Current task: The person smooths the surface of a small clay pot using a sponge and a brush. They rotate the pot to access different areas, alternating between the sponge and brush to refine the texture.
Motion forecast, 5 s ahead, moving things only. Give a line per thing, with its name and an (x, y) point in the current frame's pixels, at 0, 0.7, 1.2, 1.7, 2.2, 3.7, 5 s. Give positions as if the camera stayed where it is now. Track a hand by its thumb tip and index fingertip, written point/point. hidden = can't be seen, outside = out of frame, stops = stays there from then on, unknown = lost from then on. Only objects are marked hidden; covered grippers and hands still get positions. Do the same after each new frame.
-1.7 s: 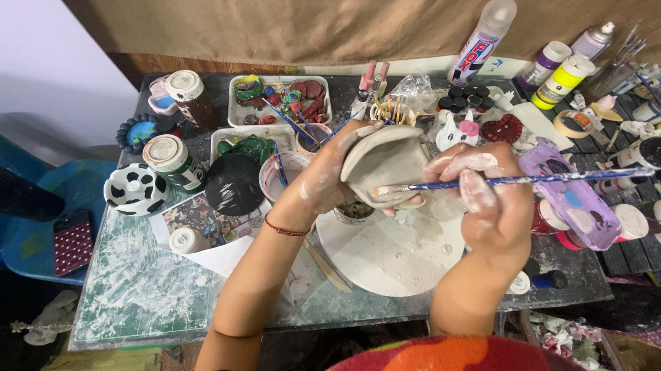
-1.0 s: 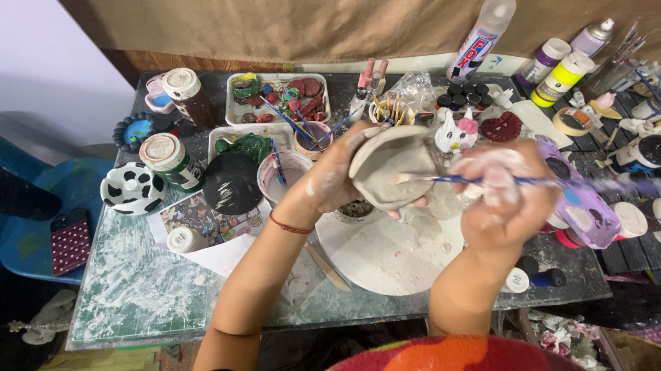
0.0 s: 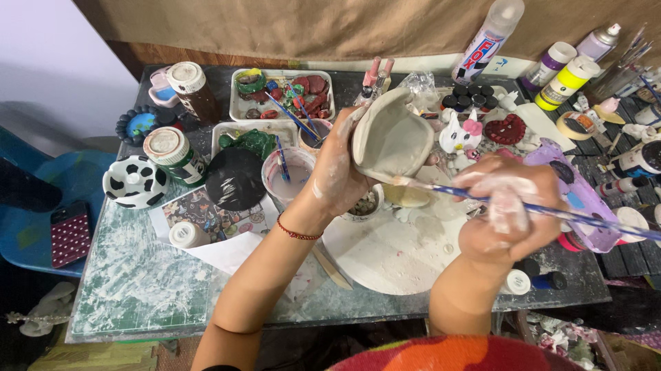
small grey clay pot: (391, 137) (392, 137) (395, 155) (400, 162) (393, 136) (411, 148) (434, 182)
blue-handled paintbrush: (527, 207) (521, 181) (556, 165) (544, 170) (514, 213) (421, 238) (421, 238)
round yellow sponge: (406, 194) (406, 194) (406, 194) (406, 194) (406, 194) (527, 161) (508, 199)
left hand: (358, 105)/(398, 105) (358, 103)/(412, 105) (361, 102)/(433, 123) (367, 106)/(434, 129) (353, 103)/(393, 100) (377, 110)/(415, 106) (416, 142)/(462, 143)
right hand: (506, 228)/(489, 175) (496, 176)/(479, 172) (570, 188)/(590, 158) (502, 153)/(511, 147) (534, 201)/(528, 197) (548, 189)/(543, 159) (482, 227)/(499, 179)

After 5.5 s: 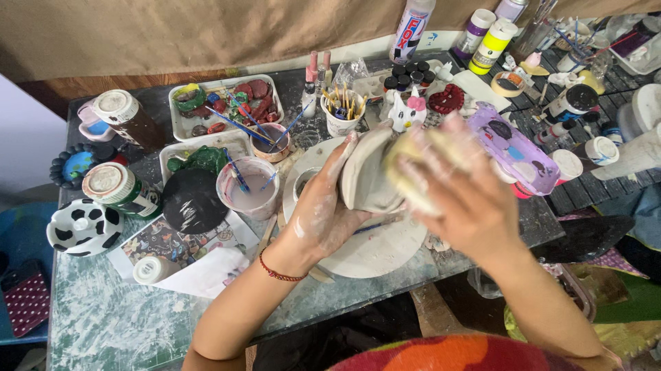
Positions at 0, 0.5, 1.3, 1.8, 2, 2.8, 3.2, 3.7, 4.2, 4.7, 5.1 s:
small grey clay pot: (370, 171) (376, 173) (379, 175) (379, 175) (384, 175) (387, 175) (382, 171) (386, 173) (375, 168) (385, 174) (390, 177)
round yellow sponge: (423, 172) (414, 186) (427, 177) (424, 177) (414, 200) (414, 195) (408, 191) (413, 192) (399, 192) (425, 175) (428, 162)
left hand: (347, 140)/(384, 134) (357, 146)/(385, 127) (358, 151)/(387, 134) (359, 144)/(392, 130) (366, 151)/(394, 134) (368, 151)/(393, 136) (360, 145)/(386, 128) (363, 149)/(393, 134) (348, 151)/(373, 123) (359, 152)/(386, 133) (365, 155)/(395, 141)
right hand: (401, 195)/(400, 164) (398, 200)/(408, 183) (430, 182)/(413, 169) (417, 202)/(414, 176) (408, 238)/(401, 205) (408, 224)/(402, 200) (411, 210)/(400, 198) (413, 218)/(409, 198) (398, 227)/(394, 197) (418, 191)/(411, 180) (427, 186)/(423, 175)

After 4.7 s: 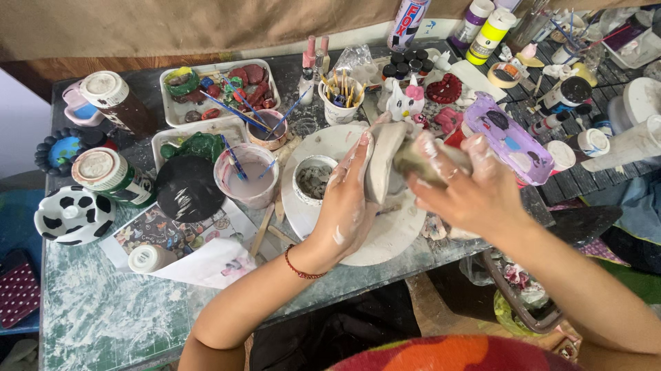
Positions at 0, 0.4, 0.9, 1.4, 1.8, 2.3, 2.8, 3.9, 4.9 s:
small grey clay pot: (386, 163) (391, 166) (392, 164) (390, 164) (386, 168) (413, 198) (425, 221) (395, 191) (400, 189)
round yellow sponge: (429, 164) (432, 150) (430, 178) (442, 143) (423, 212) (468, 161) (488, 199) (452, 220) (443, 226)
left hand: (361, 140)/(387, 120) (367, 143)/(397, 129) (370, 142)/(401, 135) (358, 133)/(399, 129) (348, 138)/(383, 123) (385, 158)/(417, 161) (402, 177)/(431, 181) (358, 153)/(391, 150) (359, 160)/(394, 156)
right hand: (418, 180)/(412, 169) (427, 175)/(424, 164) (443, 181)/(420, 177) (443, 169)/(433, 145) (423, 229)/(415, 206) (462, 190)/(449, 167) (481, 221)/(467, 198) (442, 241)/(437, 210) (429, 242)/(434, 213)

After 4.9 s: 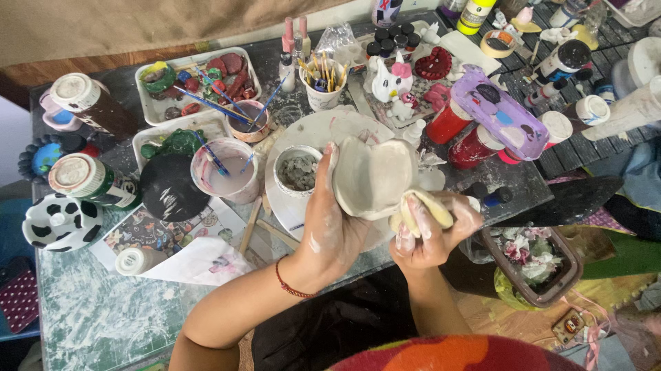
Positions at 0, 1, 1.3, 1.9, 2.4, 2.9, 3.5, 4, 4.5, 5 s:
small grey clay pot: (374, 177) (374, 153) (380, 161) (402, 157) (416, 173) (399, 165) (379, 155) (381, 151) (370, 146) (367, 142)
round yellow sponge: (421, 212) (413, 218) (394, 218) (449, 192) (458, 237) (442, 214) (439, 205) (426, 190) (413, 185) (411, 187)
left hand: (328, 151)/(367, 143) (330, 150)/(363, 141) (335, 150)/(365, 145) (375, 164)/(397, 155) (409, 207)/(405, 171) (395, 184)/(401, 165) (369, 167)/(382, 161) (371, 169)/(378, 160) (366, 165)/(372, 153) (368, 168)/(373, 146)
right hand: (408, 230)/(412, 199) (405, 236)/(403, 199) (387, 232)/(387, 200) (465, 208)/(456, 168) (455, 253)/(465, 211) (427, 228)/(432, 196) (419, 213)/(427, 184) (408, 209)/(418, 178) (396, 196)/(408, 170) (394, 202)/(405, 175)

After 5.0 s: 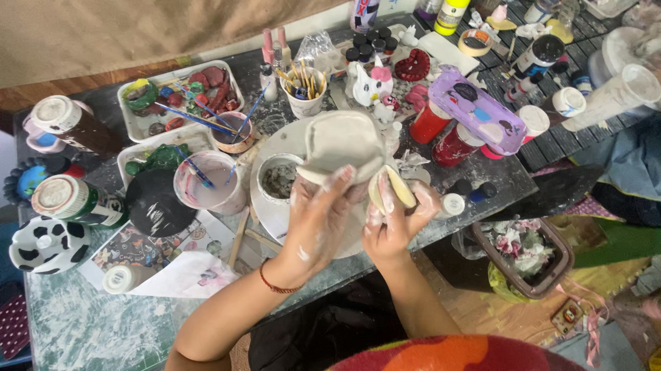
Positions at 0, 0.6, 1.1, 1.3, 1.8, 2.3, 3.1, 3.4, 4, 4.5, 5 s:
small grey clay pot: (344, 147) (350, 149) (352, 153) (358, 161) (365, 171) (339, 175) (327, 177) (331, 175) (330, 167) (331, 165) (336, 172)
round yellow sponge: (391, 190) (409, 191) (420, 196) (406, 191) (414, 201) (403, 202) (396, 193) (401, 186) (379, 207) (363, 223) (386, 211)
left hand: (346, 173)/(350, 151) (344, 170)/(354, 156) (361, 189)/(348, 156) (314, 170)/(353, 154) (332, 179)/(375, 148) (301, 158)/(338, 114) (299, 171)/(334, 123) (302, 167)/(331, 116) (298, 157)/(331, 123) (307, 160)/(330, 130) (305, 164)/(335, 133)
right hand: (375, 205)/(385, 177) (394, 205)/(403, 171) (407, 216)/(418, 180) (398, 204)/(407, 172) (415, 213)/(423, 176) (402, 226)/(396, 184) (382, 221)/(386, 187) (383, 203)/(386, 172) (335, 232)/(362, 204) (348, 233)/(347, 220) (366, 218)/(368, 201)

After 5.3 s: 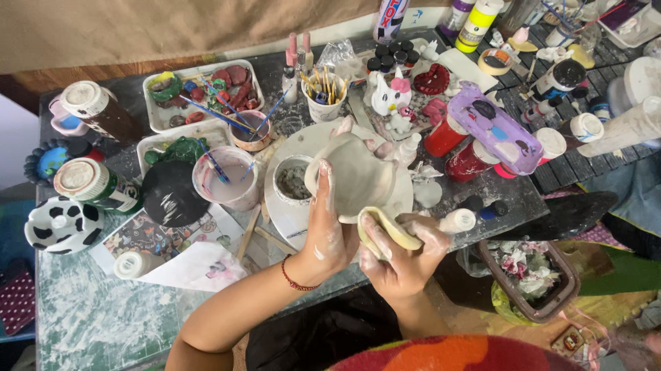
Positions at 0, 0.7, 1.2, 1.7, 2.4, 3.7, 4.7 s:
round yellow sponge: (387, 231) (409, 201) (423, 183) (392, 224) (419, 209) (362, 215) (366, 208)
left hand: (323, 165)/(356, 137) (323, 167)/(355, 138) (331, 165)/(363, 140) (319, 168)/(350, 121) (317, 165)/(351, 122) (303, 154)/(374, 150) (303, 155)/(356, 149)
right hand: (374, 230)/(378, 212) (385, 213)/(397, 190) (404, 193)/(411, 170) (368, 240)/(378, 216) (399, 228)/(409, 195) (351, 219)/(368, 202) (360, 222)/(360, 208)

